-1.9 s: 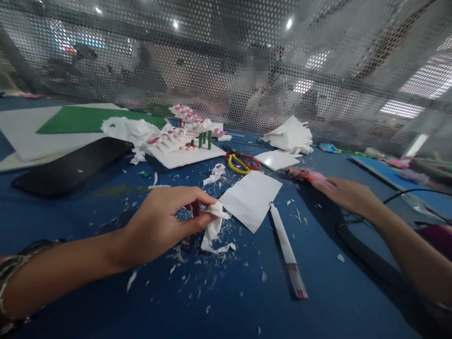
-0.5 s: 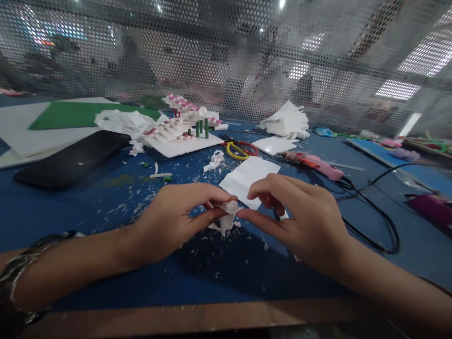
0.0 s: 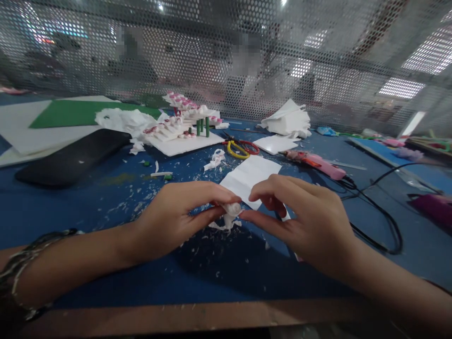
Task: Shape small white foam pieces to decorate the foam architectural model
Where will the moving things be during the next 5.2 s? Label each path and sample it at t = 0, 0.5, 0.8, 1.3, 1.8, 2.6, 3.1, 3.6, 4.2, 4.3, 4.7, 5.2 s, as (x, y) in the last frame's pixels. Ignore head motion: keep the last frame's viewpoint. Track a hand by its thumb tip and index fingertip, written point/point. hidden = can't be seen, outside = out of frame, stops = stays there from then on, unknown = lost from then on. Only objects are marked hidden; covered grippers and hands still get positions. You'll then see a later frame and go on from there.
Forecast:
small crumpled white foam piece: (231, 212) (232, 212) (231, 213) (223, 197) (223, 196) (241, 217) (240, 219) (239, 221) (239, 222) (239, 222) (239, 230) (237, 221)
left hand: (223, 207)/(236, 204) (224, 209)/(238, 206) (223, 208)/(237, 207) (215, 191)/(227, 190) (217, 192)/(228, 190) (230, 211)/(243, 213) (232, 212)/(244, 219) (232, 214)/(246, 223) (230, 216)/(249, 220) (231, 217)/(251, 220) (238, 224)/(253, 233) (242, 215)/(248, 231)
right hand: (241, 211)/(252, 203) (242, 210)/(253, 205) (250, 200)/(259, 197) (252, 232)/(232, 218) (256, 225)/(233, 215) (241, 224)/(238, 202) (243, 224)/(241, 213) (247, 225)/(239, 219) (248, 223)/(239, 218) (249, 224)/(239, 217) (244, 234)/(231, 220) (242, 222)/(233, 213)

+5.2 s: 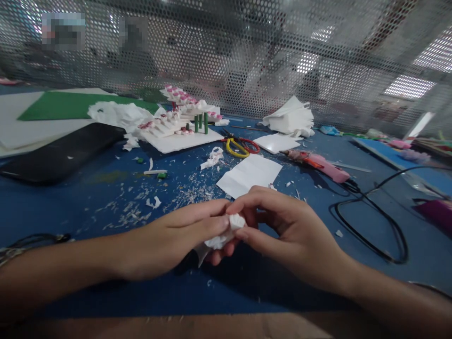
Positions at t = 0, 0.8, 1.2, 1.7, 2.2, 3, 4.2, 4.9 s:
small crumpled white foam piece: (230, 228) (233, 221) (224, 208) (225, 211) (221, 205) (232, 222) (229, 221) (220, 200)
left hand: (237, 222)/(242, 239) (239, 227)/(248, 237) (226, 213)/(231, 224) (224, 214)/(229, 212) (221, 210)/(223, 209) (229, 229)/(235, 220) (228, 222)/(234, 224) (226, 209)/(227, 218)
right hand: (236, 229)/(226, 219) (234, 264)/(224, 217) (256, 195)/(239, 200) (248, 211)/(246, 223) (244, 219)/(240, 226) (219, 246)/(238, 224) (237, 226)/(232, 224) (246, 213)/(231, 216)

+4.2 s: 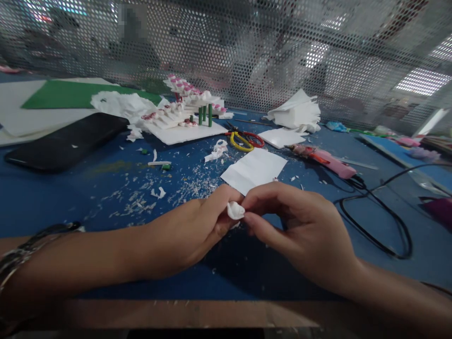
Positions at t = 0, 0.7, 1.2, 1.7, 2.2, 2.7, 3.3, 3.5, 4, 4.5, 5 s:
small crumpled white foam piece: (235, 211) (227, 190) (225, 188) (227, 197) (221, 204) (222, 213) (226, 226) (224, 228) (223, 219) (209, 190) (209, 200)
left hand: (235, 213)/(239, 215) (233, 198)/(234, 209) (233, 195)/(232, 208) (229, 202)/(220, 222) (233, 199)/(213, 227) (238, 202)/(216, 237) (238, 234)/(216, 261) (229, 238)/(208, 257) (220, 231)/(210, 240) (221, 203)/(192, 220) (220, 229)/(197, 234)
right hand: (244, 215)/(239, 214) (253, 204)/(238, 206) (249, 205)/(250, 207) (258, 188)/(255, 210) (255, 195)/(249, 205) (251, 199)/(246, 209) (249, 200)/(244, 208) (248, 206)/(244, 210) (249, 194)/(246, 204) (205, 198)/(198, 182) (209, 206)/(202, 196)

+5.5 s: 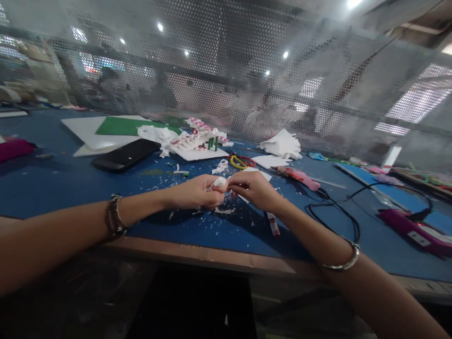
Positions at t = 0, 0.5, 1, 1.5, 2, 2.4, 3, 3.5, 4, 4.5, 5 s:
small crumpled white foam piece: (220, 182) (219, 179) (220, 186) (218, 186) (212, 173) (199, 166) (216, 168) (222, 176) (228, 173) (228, 180) (221, 197)
left hand: (222, 203)/(214, 191) (221, 196)/(214, 189) (221, 202)/(218, 201) (221, 210)/(219, 200) (222, 193)/(206, 186) (209, 141)/(197, 178) (226, 177)/(218, 177) (229, 192)/(224, 186) (230, 184)/(237, 179) (223, 174)/(230, 181) (220, 190)/(216, 193)
right hand: (227, 187)/(221, 190) (232, 178)/(232, 186) (219, 181)/(219, 181) (221, 188)/(216, 187) (229, 182)/(227, 183) (225, 178)/(234, 193) (222, 186)/(237, 194) (219, 180)/(223, 174) (227, 176)/(226, 174) (229, 177)/(228, 176) (222, 197)/(220, 195)

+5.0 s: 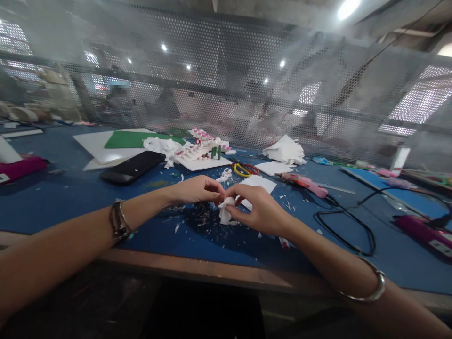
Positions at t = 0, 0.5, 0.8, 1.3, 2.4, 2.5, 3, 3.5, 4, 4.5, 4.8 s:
right hand: (227, 208)/(225, 206) (225, 213)/(223, 211) (223, 213)/(220, 210) (226, 207)/(224, 207) (228, 209)/(224, 206) (227, 209)/(223, 206) (226, 212)/(223, 209) (227, 214)/(223, 211) (228, 217)/(223, 213) stops

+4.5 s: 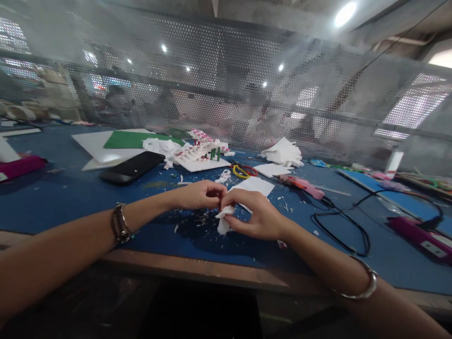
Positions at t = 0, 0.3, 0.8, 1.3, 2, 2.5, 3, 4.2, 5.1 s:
small crumpled white foam piece: (225, 217) (225, 216) (225, 216) (229, 202) (229, 202) (230, 202) (231, 196) (222, 186) hidden
left hand: (221, 206)/(223, 208) (221, 207)/(224, 209) (227, 199)/(224, 203) (227, 192)/(225, 193) (227, 192)/(224, 192) (228, 190)/(222, 193) (234, 194)/(232, 204) (227, 176)/(209, 193) (219, 183)/(208, 207)
right hand: (227, 218)/(222, 214) (226, 218)/(222, 215) (226, 215)/(222, 213) (230, 201)/(227, 200) (230, 203)/(228, 201) (230, 202)/(228, 201) (226, 200)/(228, 195) (237, 199)/(220, 186) (237, 213)/(212, 204)

